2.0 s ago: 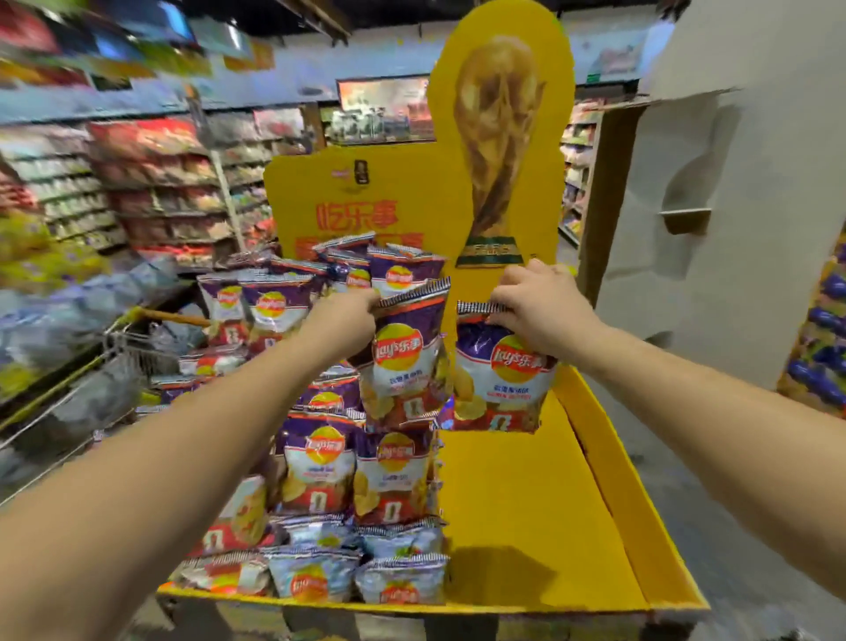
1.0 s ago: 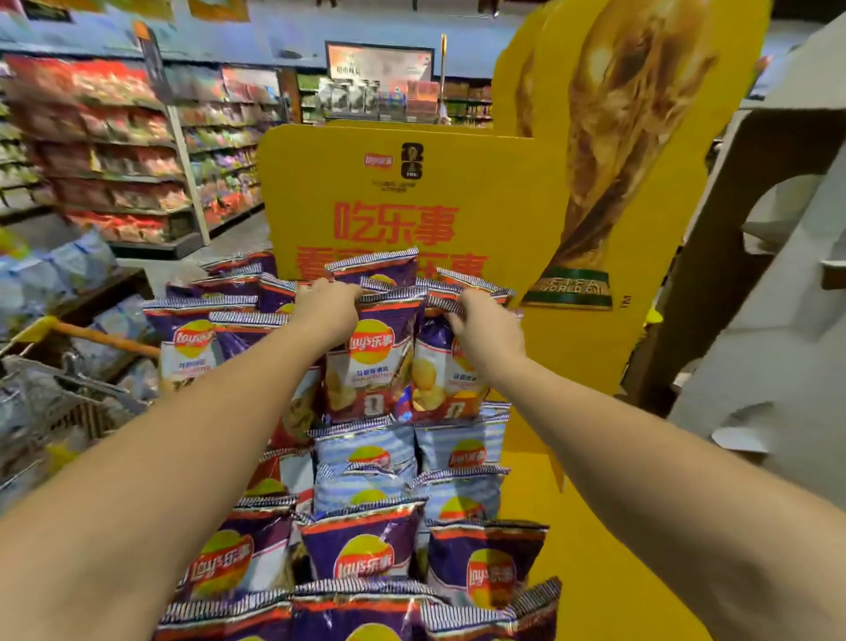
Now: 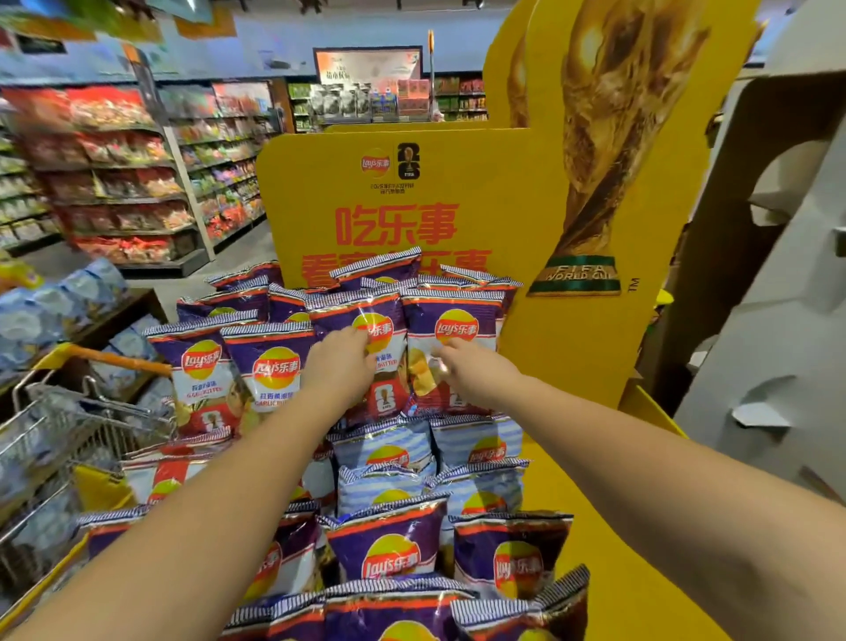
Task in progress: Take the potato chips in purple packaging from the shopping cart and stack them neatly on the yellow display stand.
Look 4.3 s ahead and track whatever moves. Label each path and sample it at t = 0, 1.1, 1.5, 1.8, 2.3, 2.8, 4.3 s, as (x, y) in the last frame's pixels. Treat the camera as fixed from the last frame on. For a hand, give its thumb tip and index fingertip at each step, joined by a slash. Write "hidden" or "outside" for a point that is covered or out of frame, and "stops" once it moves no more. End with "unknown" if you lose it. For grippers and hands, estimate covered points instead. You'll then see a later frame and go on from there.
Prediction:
left hand: (371, 349)/(363, 347) outside unknown
right hand: (440, 367)/(434, 348) outside unknown

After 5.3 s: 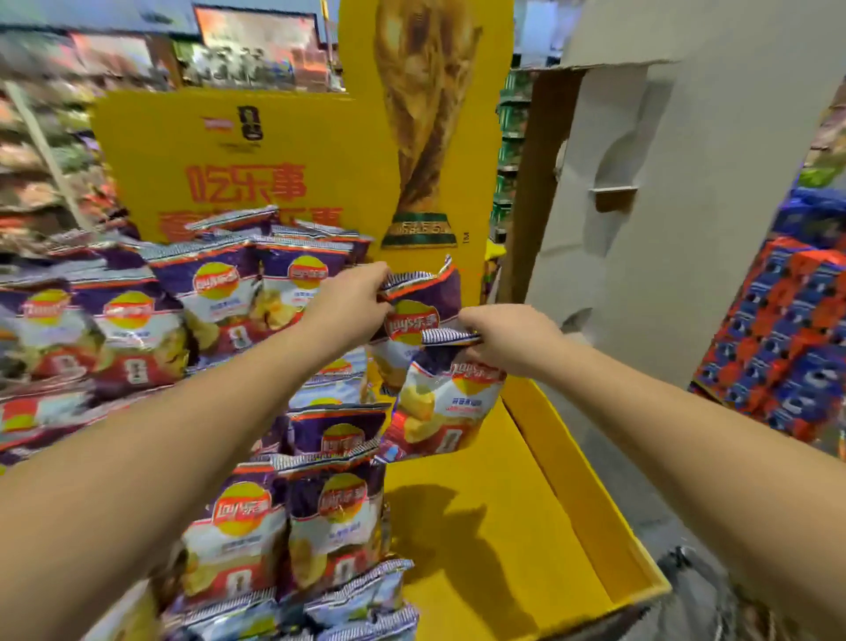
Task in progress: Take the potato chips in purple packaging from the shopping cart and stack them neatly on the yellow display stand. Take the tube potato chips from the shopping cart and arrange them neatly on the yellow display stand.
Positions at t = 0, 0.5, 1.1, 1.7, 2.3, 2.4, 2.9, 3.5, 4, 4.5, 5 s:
purple Lay's chip bag: (415, 324) (226, 313) (215, 328) (188, 314) (211, 338) (211, 338) hidden hidden hidden hidden hidden
purple Lay's chip bag: (447, 400) (323, 317) (301, 326) (294, 321) (287, 336) stops
red chip tube with yellow lid: outside outside outside outside outside outside outside outside outside outside (772, 472)
red chip tube with yellow lid: outside outside outside outside outside outside outside outside outside outside (833, 477)
left hand: (393, 303)/(383, 288) (208, 282)/(202, 258) (193, 301)/(174, 284) (229, 336)/(225, 324) (477, 382)/(475, 375) (542, 418)/(540, 413) outside outside outside outside (790, 513)/(751, 465)
right hand: (457, 352)/(461, 332) (315, 275)/(330, 245) (291, 335)/(305, 313) (296, 360)/(284, 335) (493, 393)/(489, 384) (561, 434)/(558, 425) outside outside outside outside (844, 485)/(841, 477)

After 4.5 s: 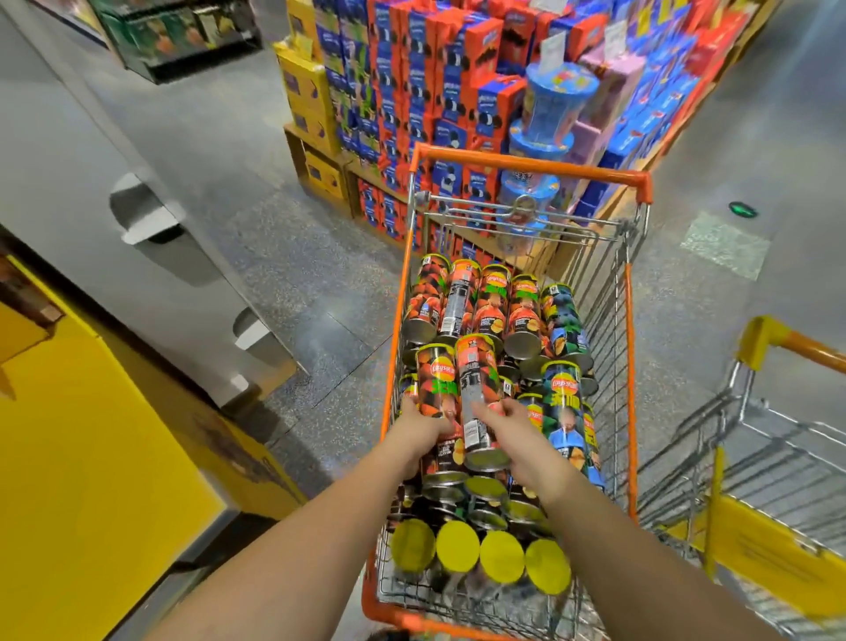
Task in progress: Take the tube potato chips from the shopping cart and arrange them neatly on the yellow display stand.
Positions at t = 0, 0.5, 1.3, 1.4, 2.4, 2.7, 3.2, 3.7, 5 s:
red chip tube with yellow lid: (438, 390) (260, 345) outside outside outside outside outside stops
red chip tube with yellow lid: (480, 397) (311, 321) outside outside outside outside outside outside outside
left hand: (458, 429)/(430, 404) (267, 387)/(242, 342) outside outside outside outside outside outside (448, 455)/(446, 459)
right hand: (466, 396)/(491, 394) (297, 331)/(309, 316) outside outside outside outside outside outside (532, 454)/(545, 444)

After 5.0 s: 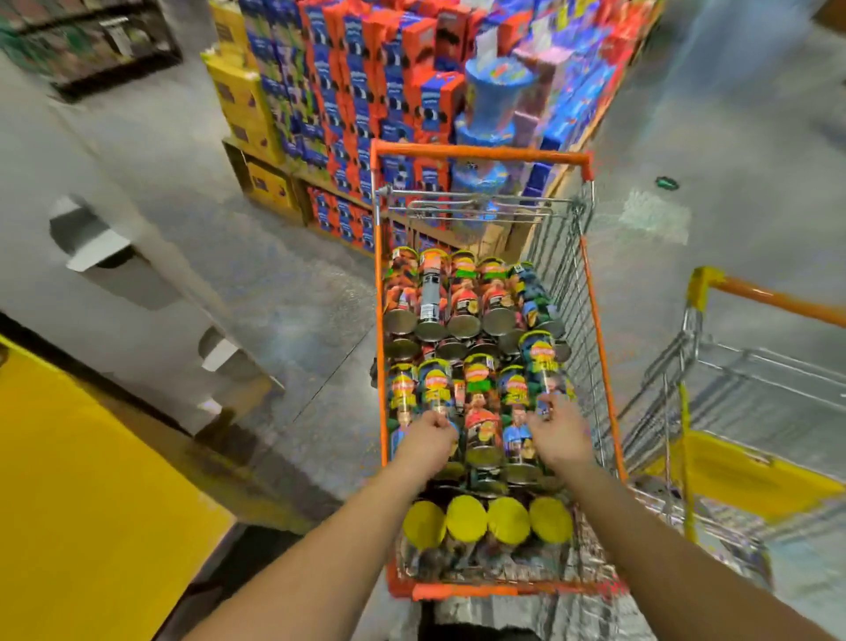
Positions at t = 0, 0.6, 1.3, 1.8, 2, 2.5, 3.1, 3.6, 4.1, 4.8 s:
dark blue-green chip tube with yellow lid: (438, 399) (448, 402) (308, 328) outside outside outside outside outside outside outside
dark blue-green chip tube with yellow lid: (542, 373) (549, 376) (369, 320) outside outside outside outside outside outside outside
left hand: (451, 430)/(449, 434) (472, 427)/(454, 441) (335, 374)/(309, 368) outside outside outside outside outside outside outside
right hand: (527, 416)/(536, 406) (530, 409)/(570, 397) (366, 364)/(399, 338) outside/(58, 367) outside outside outside/(19, 361) outside/(17, 353) (1, 393)/(5, 357) (12, 413)/outside

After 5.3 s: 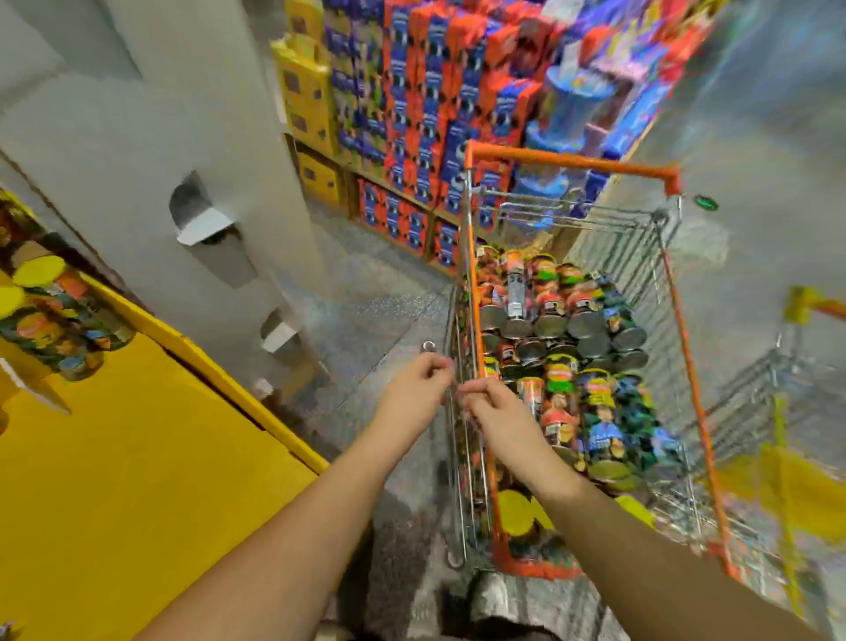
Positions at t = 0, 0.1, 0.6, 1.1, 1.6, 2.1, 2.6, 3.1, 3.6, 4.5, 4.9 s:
dark blue-green chip tube with yellow lid: (603, 420) (603, 420) (603, 420) (618, 411) (619, 412) (575, 331) (259, 314) (48, 391) (69, 372) (73, 345) (75, 344)
dark blue-green chip tube with yellow lid: (645, 423) (645, 423) (645, 423) (650, 409) (647, 413) (631, 347) (326, 306) (120, 373) (134, 359) (100, 313) (101, 314)
left hand: (449, 373)/(455, 374) (506, 386)/(513, 391) (567, 417)/(563, 424) (631, 447)/(601, 440) (638, 448)/(608, 444) (601, 385)/(567, 379) (297, 383)/(258, 346) (98, 424)/(61, 402) (121, 388)/(80, 377) (114, 360)/(65, 362) (117, 368)/(70, 370)
right hand: (473, 398)/(460, 393) (526, 416)/(515, 411) (631, 441)/(633, 435) (645, 433)/(662, 417) (638, 433)/(664, 420) (605, 387)/(640, 361) (296, 354)/(340, 301) (112, 424)/(124, 374) (127, 395)/(142, 357) (113, 337)/(128, 311) (126, 352)/(136, 322)

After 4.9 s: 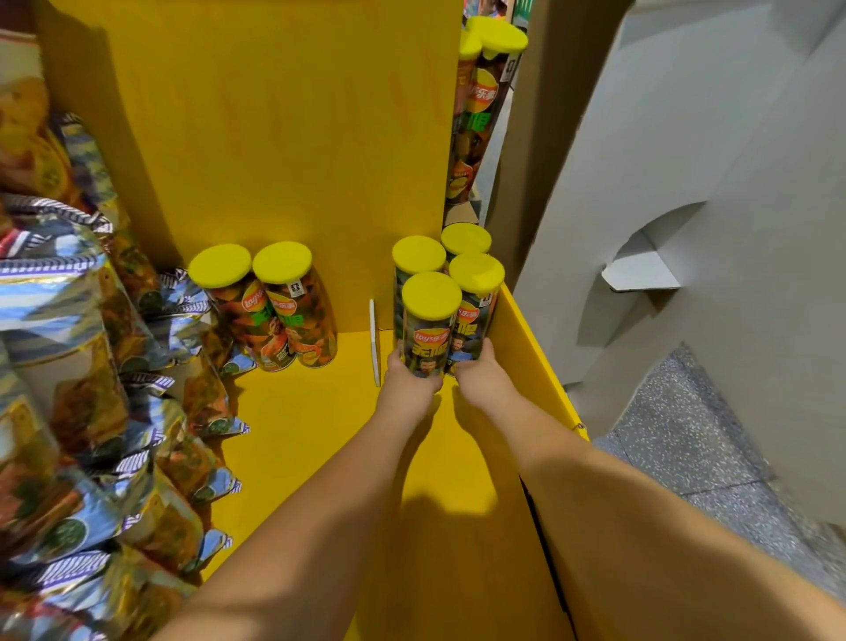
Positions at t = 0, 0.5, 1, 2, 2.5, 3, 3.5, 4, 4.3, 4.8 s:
red chip tube with yellow lid: outside outside outside outside outside hidden outside (437, 498) (380, 426) (340, 347)
dark blue-green chip tube with yellow lid: hidden hidden hidden hidden hidden hidden hidden outside (472, 527) (468, 384)
left hand: (444, 379)/(402, 346) (475, 450)/(466, 436) outside unknown
right hand: (462, 366)/(485, 335) (514, 469)/(500, 453) outside outside outside unknown

